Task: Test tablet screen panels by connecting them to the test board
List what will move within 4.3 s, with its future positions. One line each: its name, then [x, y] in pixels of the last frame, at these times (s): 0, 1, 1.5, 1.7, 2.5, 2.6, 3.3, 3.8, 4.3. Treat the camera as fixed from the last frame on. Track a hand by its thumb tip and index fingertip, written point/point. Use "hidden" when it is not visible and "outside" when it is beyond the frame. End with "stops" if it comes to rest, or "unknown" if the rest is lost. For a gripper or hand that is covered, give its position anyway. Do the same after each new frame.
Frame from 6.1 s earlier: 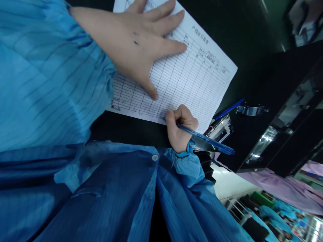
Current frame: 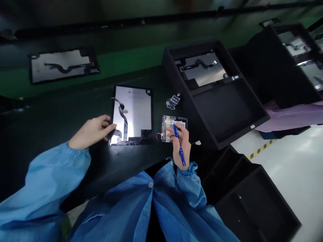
blue marker pen: [179, 145] [144, 135] [160, 132] [167, 134] [175, 133] stops
tablet screen panel with flex cable: [132, 116] [129, 110] [127, 107] [128, 107] [133, 110] stops
left hand: [118, 123]/[115, 121] [131, 112]/[130, 109] [133, 123]/[133, 126] [139, 129]/[138, 133] [141, 135]/[147, 133] [147, 138]/[150, 133] [158, 127]/[158, 126] stops
right hand: [173, 135]/[174, 125] [133, 130]/[139, 137] [148, 114]/[156, 120] [151, 117]/[164, 123] [158, 117]/[161, 113] [158, 119]/[164, 114] [167, 118]/[171, 120] [167, 118]/[170, 121] [163, 126]/[167, 121]

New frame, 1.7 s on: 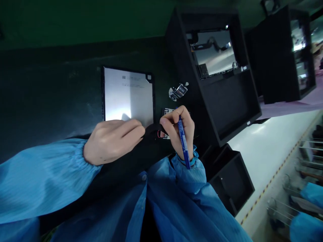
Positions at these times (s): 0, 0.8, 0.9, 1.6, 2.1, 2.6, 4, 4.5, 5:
blue marker pen: [184, 143] [189, 138] [188, 139] [182, 132] [182, 132] [180, 130] [220, 137] [179, 138] [187, 131]
tablet screen panel with flex cable: [128, 102] [137, 108] [139, 108] [134, 106] [134, 104] [133, 105] [193, 116] [135, 116] [119, 117]
left hand: [142, 131]/[140, 136] [145, 137]/[152, 135] [153, 142]/[156, 136] [160, 124]/[160, 122] [160, 123]/[159, 121] [160, 122]/[159, 121] [160, 125]/[175, 115] [114, 102]/[115, 93] [91, 103]/[102, 107]
right hand: [160, 117]/[175, 124] [169, 117]/[171, 110] [168, 119]/[175, 113] [172, 114]/[176, 116] [172, 114]/[176, 117] [166, 122]/[171, 116] [218, 106]/[199, 88] [166, 120]/[160, 105] [186, 117]/[182, 124]

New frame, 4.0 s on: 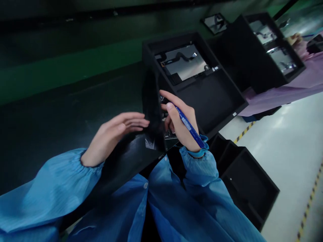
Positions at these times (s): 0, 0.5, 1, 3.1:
blue marker pen: [190, 127] [159, 134] [173, 131] [147, 139]
tablet screen panel with flex cable: [152, 111] [118, 121] [110, 127] [125, 127]
left hand: [127, 122]/[142, 114] [102, 114]/[106, 108] [86, 118]/[97, 120] [98, 125]/[95, 130]
right hand: [170, 100]/[161, 90] [140, 120]/[138, 110] [170, 118]/[168, 125] [126, 119]/[134, 124]

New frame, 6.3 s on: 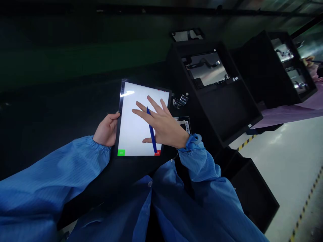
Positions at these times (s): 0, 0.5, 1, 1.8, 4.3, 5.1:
blue marker pen: [152, 131] [190, 135] [186, 133] [186, 135] [153, 109] [163, 112]
tablet screen panel with flex cable: [143, 120] [140, 118] [134, 117] [135, 116] hidden outside
chrome tally counter: [181, 101] [181, 101] [181, 101] [181, 101] [136, 97] [145, 97]
left hand: [121, 112]/[134, 109] [119, 114]/[125, 107] [108, 121]/[108, 113] [108, 116]/[111, 113] [140, 102]/[135, 92] [148, 100]/[145, 86]
right hand: [139, 141]/[134, 116] [180, 121]/[177, 118] [183, 121]/[180, 120] [182, 122]/[179, 121] [141, 101]/[144, 85] [151, 94]/[149, 93]

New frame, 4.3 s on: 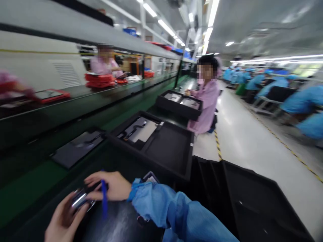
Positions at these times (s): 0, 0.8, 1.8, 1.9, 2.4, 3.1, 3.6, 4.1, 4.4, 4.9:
blue marker pen: [104, 197] [115, 192] [113, 191] stops
chrome tally counter: [80, 200] [90, 194] [84, 197] [83, 197] [84, 197] [82, 197] [83, 196] [82, 197] [82, 197] [86, 198]
left hand: [88, 200]/[80, 191] [91, 197]/[86, 182] [90, 201]/[82, 188] [90, 202]/[83, 188] [90, 201]/[83, 188] [89, 201]/[82, 188] [90, 201]/[82, 187] [90, 201]/[82, 187] [90, 201]/[81, 187] [93, 202]/[83, 190]
right hand: [85, 202]/[84, 183] [94, 186]/[93, 186] [90, 191]/[94, 192] [89, 190]/[96, 193] [90, 190]/[97, 193] [88, 191]/[94, 192] [89, 191]/[94, 193] [90, 191]/[92, 193] [90, 192]/[92, 192] [96, 184]/[95, 185]

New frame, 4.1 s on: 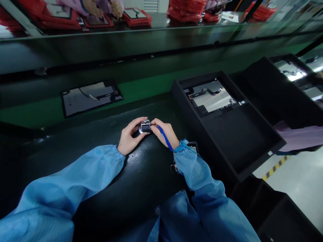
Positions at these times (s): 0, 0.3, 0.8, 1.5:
blue marker pen: [165, 138] [165, 139] [163, 137] [214, 190]
chrome tally counter: [145, 126] [145, 127] [146, 129] [178, 129]
left hand: [149, 133]/[147, 120] [149, 133]/[146, 119] [149, 135]/[145, 122] [175, 131]/[177, 117]
right hand: [151, 126]/[151, 129] [151, 127]/[151, 128] [154, 124]/[153, 124] [207, 161]/[197, 162]

